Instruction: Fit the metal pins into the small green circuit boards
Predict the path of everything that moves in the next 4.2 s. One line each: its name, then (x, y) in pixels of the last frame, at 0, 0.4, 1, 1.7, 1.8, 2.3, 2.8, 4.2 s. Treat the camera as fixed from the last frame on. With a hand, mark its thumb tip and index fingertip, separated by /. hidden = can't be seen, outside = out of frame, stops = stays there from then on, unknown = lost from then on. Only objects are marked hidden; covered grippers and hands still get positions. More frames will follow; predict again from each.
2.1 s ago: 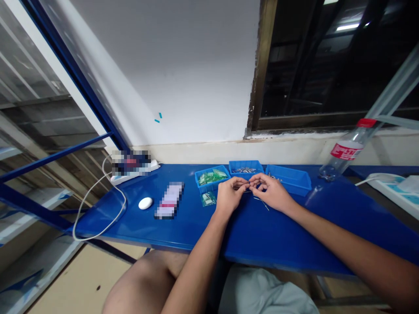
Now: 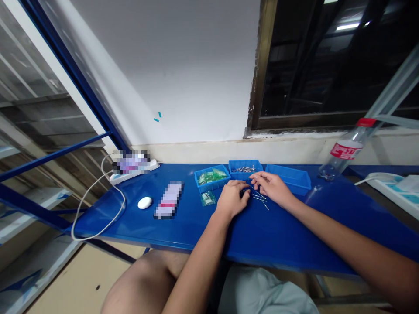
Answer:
left hand: (249, 191)/(252, 188) (242, 192)/(249, 191) (240, 188)/(247, 187) (246, 186)/(245, 174) (248, 185)/(242, 170) (243, 186)/(241, 176) (245, 187)/(246, 181) (249, 188)/(248, 175)
right hand: (252, 176)/(250, 180) (251, 177)/(252, 185) (251, 185)/(249, 185) (250, 187)/(251, 186) (251, 186)/(253, 185) (252, 183)/(253, 181) (253, 188)/(251, 187) (255, 184)/(254, 189)

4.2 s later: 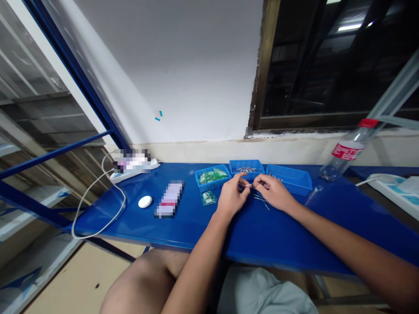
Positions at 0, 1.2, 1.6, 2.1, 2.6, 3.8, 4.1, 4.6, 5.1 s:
left hand: (250, 188)/(249, 175) (245, 180)/(247, 179) (248, 184)/(249, 186) (247, 182)/(249, 180) (247, 187)/(249, 183) (249, 184)/(252, 182) (247, 185)/(247, 183) (247, 184)/(244, 179) (249, 189)/(252, 186)
right hand: (256, 184)/(255, 188) (254, 181)/(250, 180) (253, 183)/(252, 182) (254, 182)/(252, 178) (253, 185)/(251, 183) (253, 186)/(252, 187) (252, 185)/(250, 184) (252, 184)/(250, 187) (253, 181)/(252, 183)

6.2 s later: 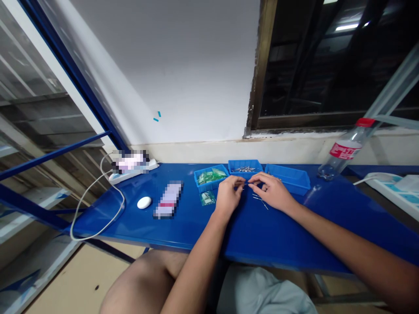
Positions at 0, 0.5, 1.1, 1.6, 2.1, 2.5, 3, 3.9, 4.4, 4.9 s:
left hand: (241, 187)/(246, 182) (250, 184)/(248, 182) (246, 184)/(247, 184) (250, 187)/(250, 186) (249, 186)/(248, 180) (247, 192)/(250, 175) (247, 184)/(243, 171) (240, 191)/(245, 186) (238, 190)/(243, 187) (246, 187)/(248, 181)

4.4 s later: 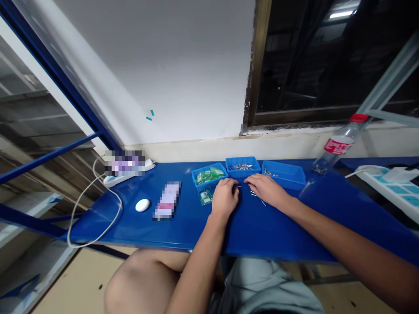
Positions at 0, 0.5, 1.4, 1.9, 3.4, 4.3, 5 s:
left hand: (237, 188)/(240, 185) (244, 185)/(245, 179) (252, 180)/(251, 173) (250, 180)/(247, 172) (249, 181)/(251, 181) (248, 182)/(247, 167) (249, 179)/(244, 165)
right hand: (250, 184)/(244, 184) (252, 182)/(246, 178) (256, 178)/(254, 172) (252, 182)/(251, 181) (255, 182)/(252, 181) (252, 183)/(249, 181) (254, 181)/(252, 184)

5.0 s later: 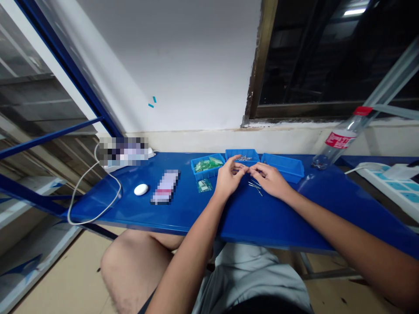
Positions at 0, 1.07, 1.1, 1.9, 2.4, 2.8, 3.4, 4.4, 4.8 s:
left hand: (247, 169)/(242, 156) (237, 177)/(245, 176) (236, 177)/(245, 176) (247, 171)/(243, 165) (247, 168)/(248, 170) (245, 171)/(245, 170) (251, 170)/(248, 165) (243, 174)/(243, 165) (242, 174)/(243, 164)

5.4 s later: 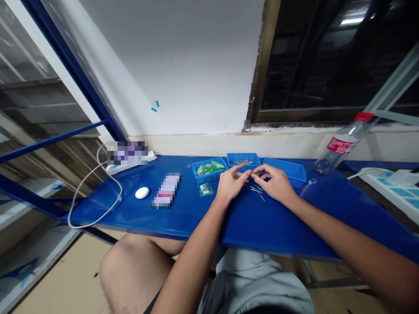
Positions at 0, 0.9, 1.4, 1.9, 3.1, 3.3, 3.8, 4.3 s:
thin metal pin: (255, 188) (255, 188) (255, 188) (255, 188) (251, 177) (250, 175) hidden hidden
left hand: (252, 172)/(247, 167) (249, 181)/(250, 167) (249, 171)/(243, 159) (251, 182)/(253, 179) (244, 184)/(251, 182) (241, 180)/(250, 178) (247, 174)/(248, 159) (250, 175)/(249, 167)

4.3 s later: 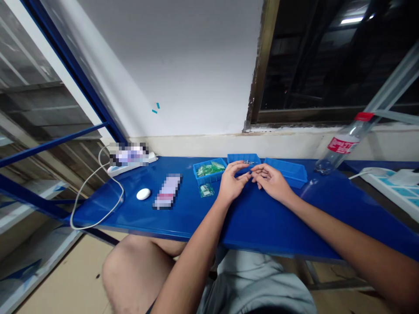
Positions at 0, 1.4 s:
left hand: (250, 176)/(250, 167) (252, 180)/(247, 177)

